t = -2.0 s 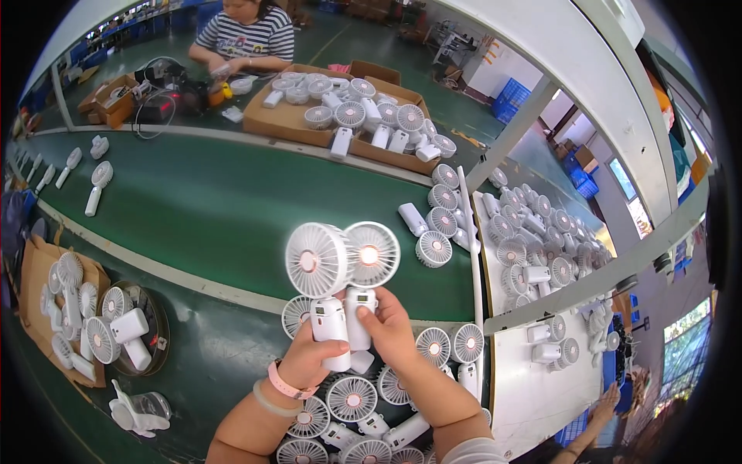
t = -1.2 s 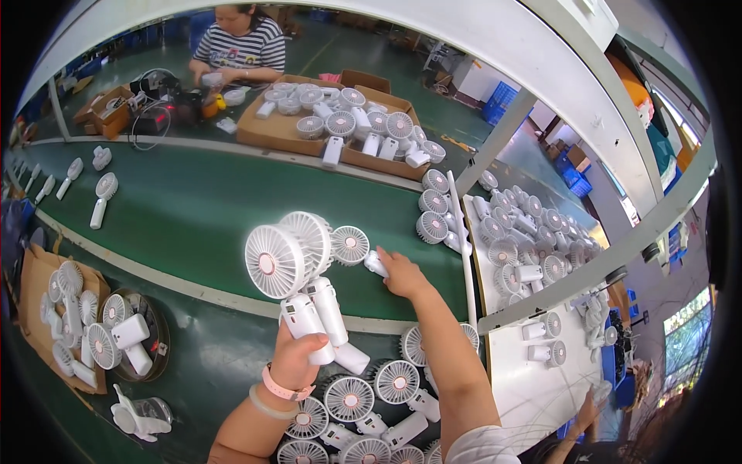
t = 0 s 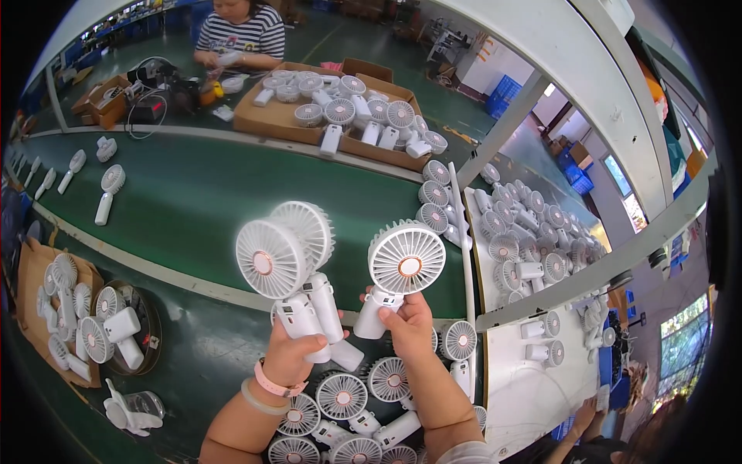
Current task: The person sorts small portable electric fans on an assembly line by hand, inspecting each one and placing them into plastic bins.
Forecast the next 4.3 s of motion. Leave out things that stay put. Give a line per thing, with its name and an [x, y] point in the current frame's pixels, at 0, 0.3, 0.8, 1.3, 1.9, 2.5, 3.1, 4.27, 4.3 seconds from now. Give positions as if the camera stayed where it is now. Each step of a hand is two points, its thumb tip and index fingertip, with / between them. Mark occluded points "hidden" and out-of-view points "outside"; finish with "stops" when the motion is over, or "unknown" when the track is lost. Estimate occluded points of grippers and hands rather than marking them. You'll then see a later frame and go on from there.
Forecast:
white handheld fan: [285, 288] [292, 295] [323, 303] [411, 363] [482, 395] hidden hidden hidden hidden
white handheld fan: [313, 267] [321, 260] [356, 272] [445, 373] [501, 399] hidden hidden hidden hidden
white handheld fan: [398, 276] [394, 275] [374, 255] [482, 401] [519, 411] hidden hidden hidden hidden
white handheld fan: [348, 404] [348, 404] [348, 404] [348, 404] [348, 404] [261, 379] [258, 373] [233, 295] [233, 294]
left hand: [324, 339]/[314, 289] [334, 346]/[323, 295] [353, 365]/[356, 315] [331, 424]/[325, 377] [307, 423]/[301, 390] [279, 402]/[259, 379] [244, 419]/[263, 384] [229, 323]/[235, 303] [229, 323]/[235, 303]
right hand: [380, 310]/[385, 280] [380, 305]/[383, 281] [368, 320]/[363, 285] [494, 396]/[427, 376] [525, 416]/[493, 395] [515, 368]/[519, 358] [426, 395]/[425, 379] [456, 196]/[461, 191] [457, 198]/[463, 192]

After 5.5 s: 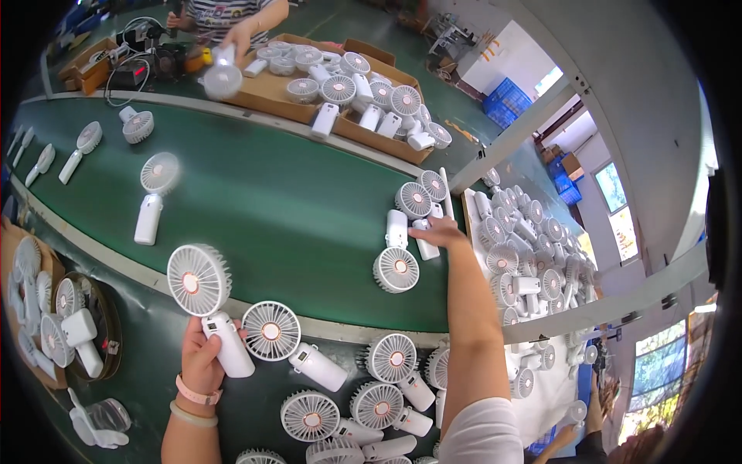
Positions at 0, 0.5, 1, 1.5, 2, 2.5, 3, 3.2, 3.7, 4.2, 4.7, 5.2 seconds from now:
white handheld fan: [211, 307] [204, 335] [235, 382] [236, 358] [236, 418] outside outside [232, 458] [232, 413] [227, 426] [238, 420] [233, 430]
white handheld fan: [397, 255] [397, 255] [397, 255] [421, 259] [388, 280] [434, 309] [396, 426] [377, 431] [356, 421] [347, 419] [269, 409] [263, 414]
white handheld fan: [435, 195] [304, 247] [180, 345] stops
white handheld fan: [417, 216] [294, 314] [181, 398] stops
left hand: [216, 336]/[217, 309] [232, 375]/[211, 329] [264, 422]/[240, 375] [263, 398]/[245, 355] [263, 454]/[228, 410] outside/[228, 458] outside/[235, 460] outside/[238, 448] [276, 458]/[250, 416] outside/[270, 442] outside/[279, 424] outside/[266, 421]
right hand: [411, 237]/[431, 224] [332, 339]/[334, 294] [277, 360]/[269, 334] [422, 264]/[428, 252] [398, 301]/[395, 265] [442, 321]/[424, 318] [413, 431]/[364, 431] [398, 436]/[342, 444] [343, 459]/[340, 420] [327, 455]/[336, 418] outside/[387, 460] outside

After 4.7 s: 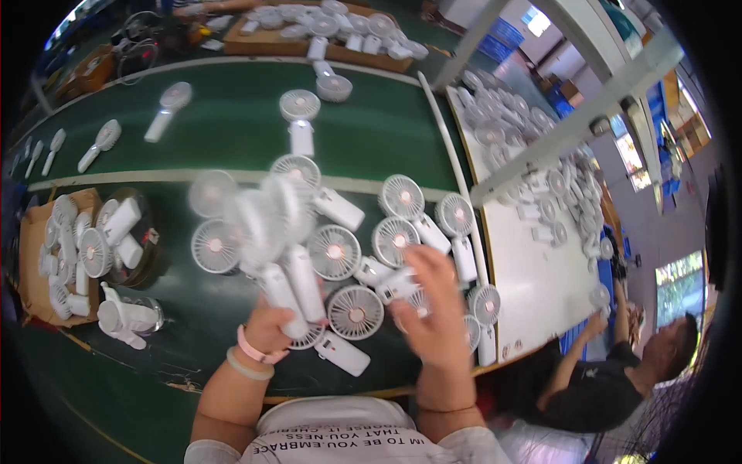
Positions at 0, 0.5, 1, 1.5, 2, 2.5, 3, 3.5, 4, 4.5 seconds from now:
white handheld fan: [267, 258] [261, 265] [256, 265] [264, 271] [270, 270] [247, 269] [229, 270] [217, 253] [230, 263] [242, 264]
white handheld fan: [296, 241] [348, 256] [349, 253] [311, 235] [310, 228] [208, 207] [180, 186] [198, 158] [199, 176] [199, 208]
white handheld fan: [466, 339] [457, 350] [468, 312] [402, 258] [389, 258] [377, 148] [293, 35] hidden hidden hidden
white handheld fan: [332, 84] [332, 84] [332, 84] [332, 84] [332, 84] [332, 84] [332, 84] [405, 94] [372, 101] [388, 109]
left hand: [293, 316]/[306, 269] [291, 318]/[293, 262] [288, 318]/[290, 262] [298, 323]/[299, 267] [306, 325]/[300, 263] [284, 323]/[287, 264] [264, 303]/[265, 256] [257, 283]/[268, 275] [264, 275]/[278, 272] [281, 303]/[272, 255]
right hand: [402, 307]/[408, 269] [445, 395]/[471, 365] [484, 334]/[453, 315] [401, 293]/[387, 266] [380, 293]/[377, 263] [380, 171]/[367, 168] [310, 62]/[307, 64] [399, 113]/[416, 97] [374, 126]/[390, 112] [396, 132]/[412, 127]

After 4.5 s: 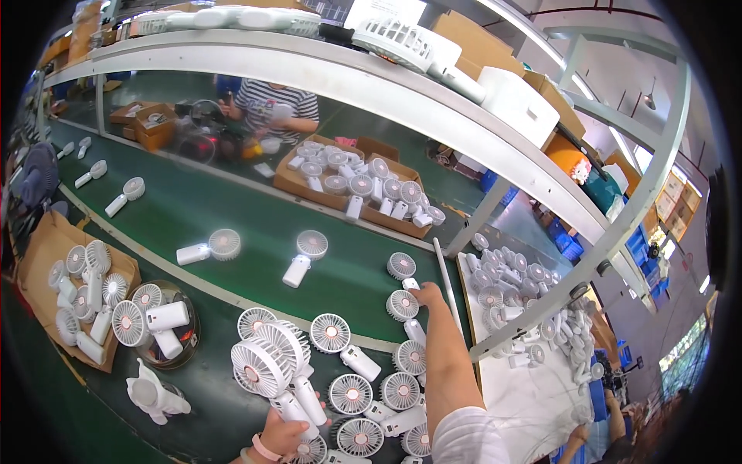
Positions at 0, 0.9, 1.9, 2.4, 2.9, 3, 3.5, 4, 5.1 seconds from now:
white handheld fan: [276, 389] [274, 383] [274, 382] [280, 387] [284, 390] [283, 390] [282, 396] [301, 405] [490, 412]
white handheld fan: [296, 365] [295, 365] [295, 367] [305, 372] [308, 376] [307, 376] [310, 380] [332, 385] [501, 407]
white handheld fan: [249, 372] [249, 372] [249, 372] [249, 372] [249, 372] [249, 372] [249, 372] [249, 372] [266, 380]
white handheld fan: [403, 270] [433, 323] stops
white handheld fan: [406, 313] [369, 367] [368, 370] [384, 373] [383, 369] [383, 371] [388, 376] [449, 407] [511, 402]
left hand: [308, 425]/[301, 386] [305, 423]/[302, 384] [295, 422]/[302, 383] [306, 430]/[311, 386] [312, 432]/[318, 391] [311, 432]/[316, 389] [317, 437]/[319, 392] [330, 448]/[335, 406] [312, 408]/[310, 385]
right hand: [407, 290]/[421, 285] [410, 405]/[353, 384] [359, 402]/[364, 372] [362, 407]/[373, 372] [365, 402]/[377, 370] [364, 404]/[376, 371] [366, 407]/[378, 376] [411, 430]/[426, 396] [526, 409]/[509, 400]

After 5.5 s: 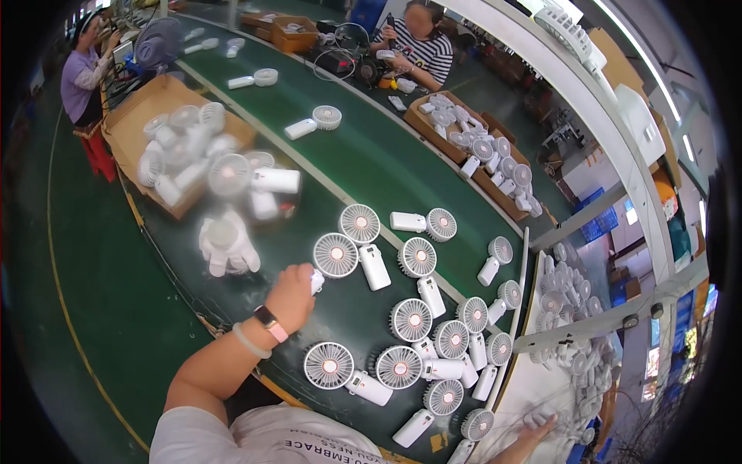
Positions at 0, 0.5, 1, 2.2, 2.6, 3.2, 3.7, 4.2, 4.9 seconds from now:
white handheld fan: [365, 242] [365, 242] [365, 242] [422, 273] [413, 281] [413, 283] [414, 281] [373, 267] [369, 263]
white handheld fan: [328, 264] [379, 254] [334, 234] [330, 228] [337, 227] [339, 239] stops
white handheld fan: [422, 273] [422, 273] [422, 273] hidden hidden hidden hidden [423, 273] [452, 277]
left hand: [318, 301]/[311, 269] [352, 283]/[382, 276] [357, 295]/[360, 269] [348, 292]/[345, 265] [359, 298]/[350, 271] [364, 315]/[362, 302] [363, 316]/[370, 288] [351, 315]/[370, 288] [345, 305]/[364, 279]
right hand: [548, 412]/[548, 413] [501, 377]/[516, 361] [447, 352]/[452, 332] [427, 297]/[403, 281] [395, 308]/[404, 285] [393, 311]/[404, 290] [397, 307]/[403, 291] [422, 303]/[438, 286] [460, 299]/[437, 278]

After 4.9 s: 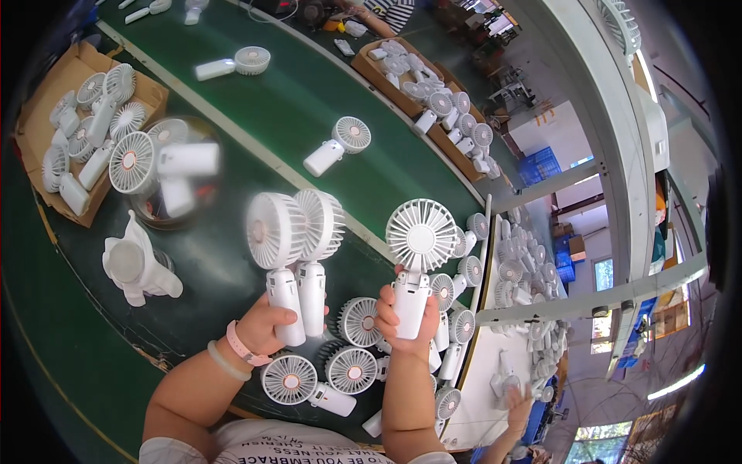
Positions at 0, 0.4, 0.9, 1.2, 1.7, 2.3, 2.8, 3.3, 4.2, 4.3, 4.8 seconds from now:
white handheld fan: [417, 263] [399, 272] [389, 262] [412, 165] hidden hidden hidden hidden hidden hidden hidden
white handheld fan: [340, 144] [340, 144] [340, 144] [340, 144] [381, 155] [447, 211] [408, 265] [414, 271] [398, 273] [399, 273] [382, 264]
left hand: [295, 318]/[312, 274] [296, 318]/[313, 276] [292, 316]/[310, 274] [291, 318]/[306, 271] [288, 313]/[303, 272] [287, 312]/[302, 266] [289, 314]/[305, 268] [285, 318]/[312, 274] [294, 330]/[319, 286] [296, 331]/[319, 285] [308, 336]/[322, 278]
right hand: [428, 290]/[401, 266] [382, 302]/[385, 277] [384, 287]/[379, 268] [415, 170]/[404, 178] [359, 185]/[367, 174] [442, 263]/[395, 249] [378, 306]/[381, 276] [378, 315]/[392, 281] [366, 315]/[379, 283] [365, 314]/[379, 282] [352, 304]/[360, 277]

